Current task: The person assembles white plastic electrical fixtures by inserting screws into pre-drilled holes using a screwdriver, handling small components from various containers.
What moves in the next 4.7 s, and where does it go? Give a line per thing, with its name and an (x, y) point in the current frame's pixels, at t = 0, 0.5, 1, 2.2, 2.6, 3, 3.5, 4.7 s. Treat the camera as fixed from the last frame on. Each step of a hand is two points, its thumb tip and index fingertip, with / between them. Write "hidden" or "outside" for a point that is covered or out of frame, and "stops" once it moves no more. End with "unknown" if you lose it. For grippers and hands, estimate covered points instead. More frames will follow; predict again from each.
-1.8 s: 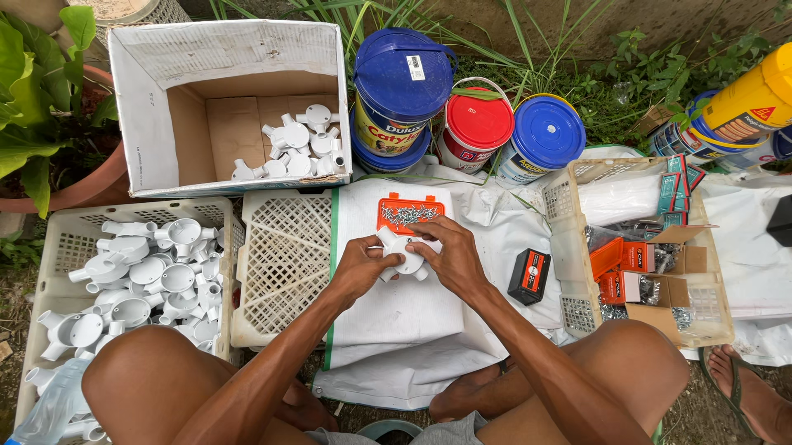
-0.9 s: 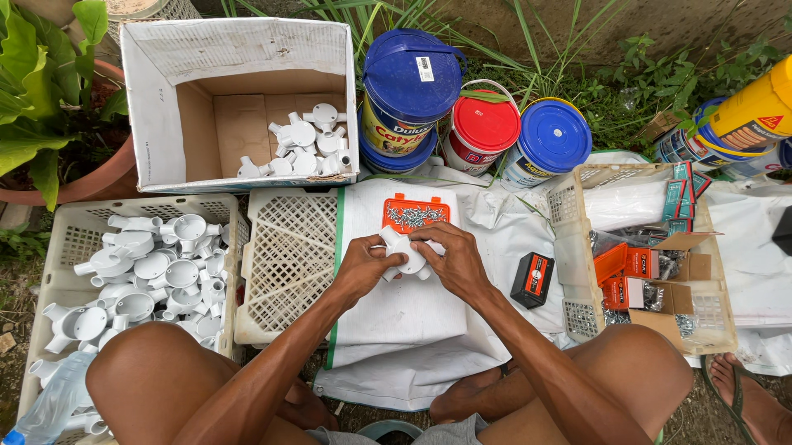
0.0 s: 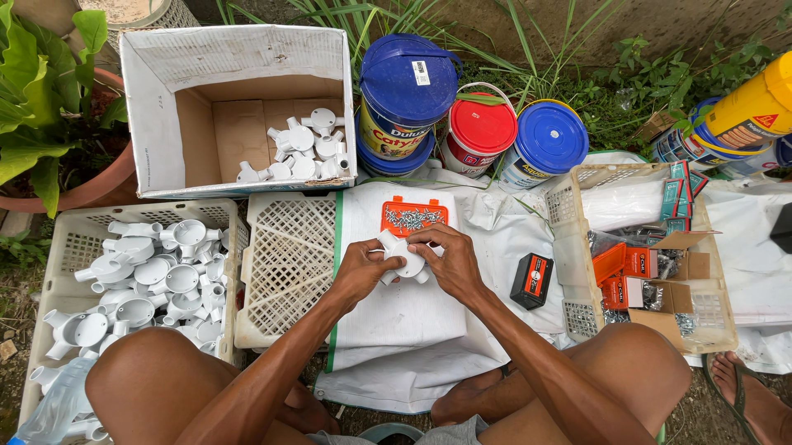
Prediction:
white round plastic junction box: (403, 258) (404, 259) (403, 258) (384, 239) (380, 228) (373, 223) (376, 226) (376, 230)
screwdriver with red and blue handle: hidden hidden hidden (416, 257) (444, 245) (432, 248) (428, 245) (428, 253)
left hand: (407, 262)/(400, 250) (407, 262)/(400, 250) (406, 260)/(401, 250) (386, 246)/(377, 224) (383, 239)/(374, 213) (380, 235)/(368, 208) (386, 240)/(375, 210) (386, 242)/(376, 215)
right hand: (409, 245)/(404, 240) (410, 244)/(403, 241) (410, 244)/(405, 238) (428, 267)/(425, 254) (456, 252)/(453, 247) (442, 256)/(442, 248) (437, 255)/(437, 247) (435, 254)/(424, 266)

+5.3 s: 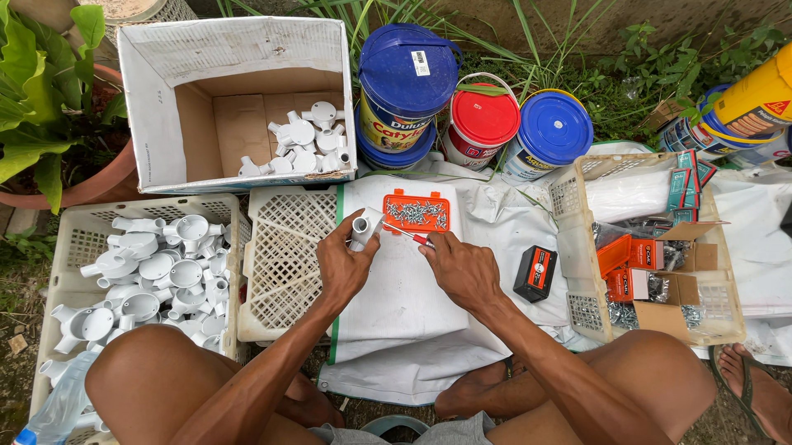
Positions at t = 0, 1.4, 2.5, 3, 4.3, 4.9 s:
right hand: (424, 247)/(433, 240) (424, 239)/(428, 228) (414, 239)/(424, 253) (414, 243)/(420, 226) (413, 245)/(422, 256) (419, 242)/(426, 229)

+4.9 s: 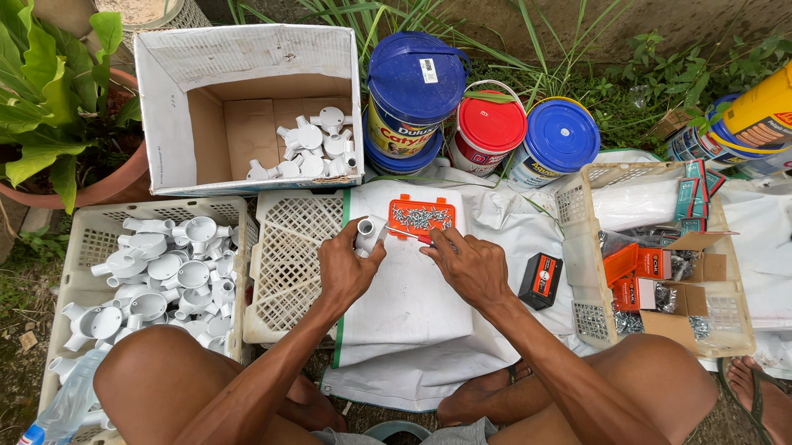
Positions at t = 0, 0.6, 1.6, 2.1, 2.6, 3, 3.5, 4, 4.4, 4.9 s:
white round plastic junction box: (370, 234) (373, 235) (375, 238) (373, 226) (372, 218) (376, 224) (381, 224) (388, 220) (394, 226) (396, 226)
screwdriver with red and blue handle: (424, 240) (420, 250) (426, 252) (427, 245) (409, 259) (411, 247) stops
left hand: (381, 245)/(369, 223) (380, 246)/(372, 220) (381, 250)/(374, 224) (382, 238)/(371, 214) (373, 217)/(368, 216) (383, 223)/(373, 219) (383, 225)/(373, 219) (391, 223)/(384, 213) (404, 233)/(388, 218) (399, 228)/(387, 218)
right hand: (426, 246)/(433, 234) (420, 251)/(425, 269) (429, 246)/(424, 268) (430, 237)/(428, 258) (419, 269)/(421, 255) (440, 226)/(439, 225) (436, 227)/(435, 223) (405, 238)/(407, 231) (410, 232)/(412, 229) (413, 237)/(414, 230)

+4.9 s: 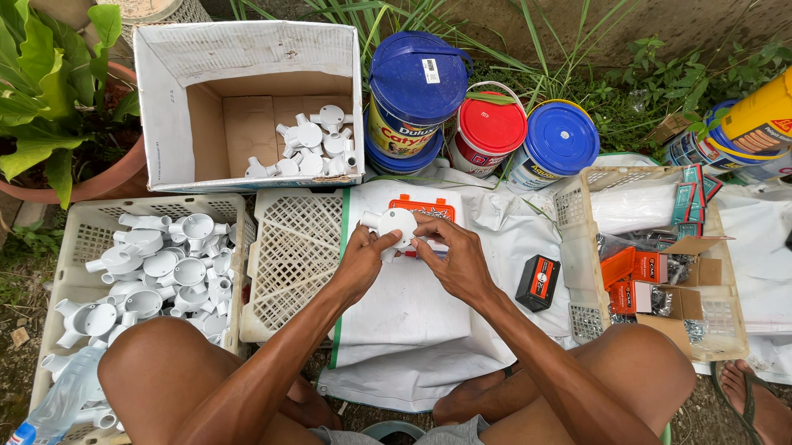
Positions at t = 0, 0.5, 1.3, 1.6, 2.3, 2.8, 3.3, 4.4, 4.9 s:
white round plastic junction box: (396, 229) (397, 226) (397, 226) (398, 226) (396, 227) (384, 223) (379, 220) stops
screwdriver with red and blue handle: (412, 253) hidden hidden hidden hidden (415, 255) (426, 252) stops
left hand: (399, 231)/(387, 220) (400, 235)/(390, 215) (398, 240)/(390, 219) (399, 241)/(390, 219) (400, 237)/(391, 219) (396, 244)/(377, 214) (391, 242)/(368, 210) stops
right hand: (413, 241)/(415, 233) (411, 245)/(410, 240) (413, 245)/(412, 242) (411, 246)/(413, 244) (410, 245)/(421, 246) (428, 266)/(426, 252) (438, 263)/(440, 257) (440, 260)/(440, 244) (438, 260)/(436, 247)

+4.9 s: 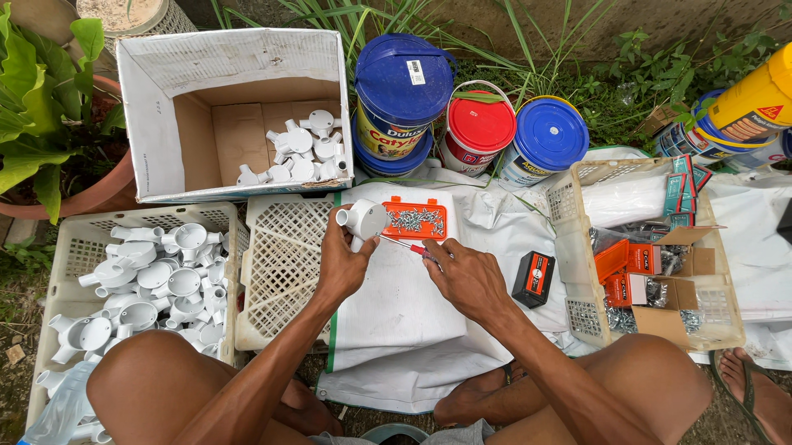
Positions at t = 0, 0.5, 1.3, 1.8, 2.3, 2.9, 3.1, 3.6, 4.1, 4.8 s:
white round plastic junction box: (365, 220) (363, 228) (356, 226) (360, 229) (357, 230) (350, 226) (350, 226) (359, 232) (355, 224) (358, 225)
screwdriver with red and blue handle: (417, 250) (411, 253) (408, 245) (411, 252) (408, 249) (402, 244) (402, 246) (405, 258) (406, 245) (410, 245)
left hand: (375, 240)/(356, 211) (371, 249)/(357, 218) (366, 242)/(354, 208) (370, 246)/(361, 209) (365, 248)/(355, 212) (361, 245)/(347, 211) (359, 245)/(346, 210) (368, 249)/(358, 211) stops
right hand: (427, 259)/(425, 246) (417, 260)/(419, 249) (410, 251)/(419, 240) (407, 268)/(420, 253) (410, 256)/(420, 250) (405, 251)/(413, 237) (405, 253)/(414, 242) (408, 252)/(410, 278) (410, 254)/(417, 240) (416, 252)/(419, 239)

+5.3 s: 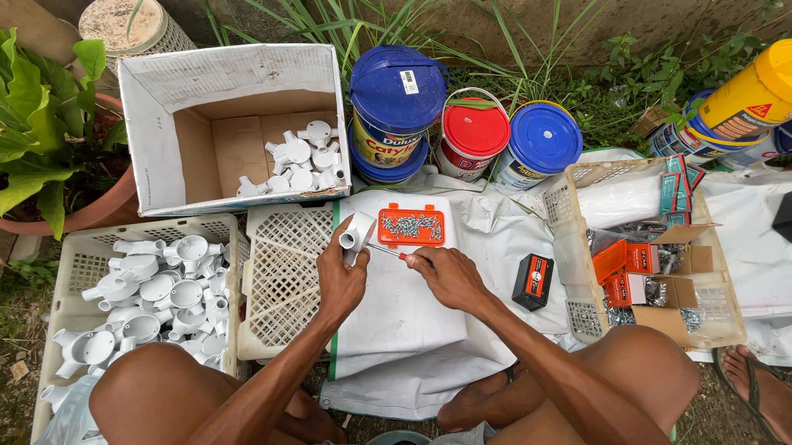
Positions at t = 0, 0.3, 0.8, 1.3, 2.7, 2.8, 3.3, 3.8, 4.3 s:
right hand: (409, 255)/(412, 269) (413, 272)/(420, 253) (407, 261)/(414, 255) (414, 258)/(412, 275) (411, 257)/(410, 244) (410, 257)/(408, 244) (412, 253)/(405, 260) (402, 260)/(402, 249) (408, 253)/(405, 254)

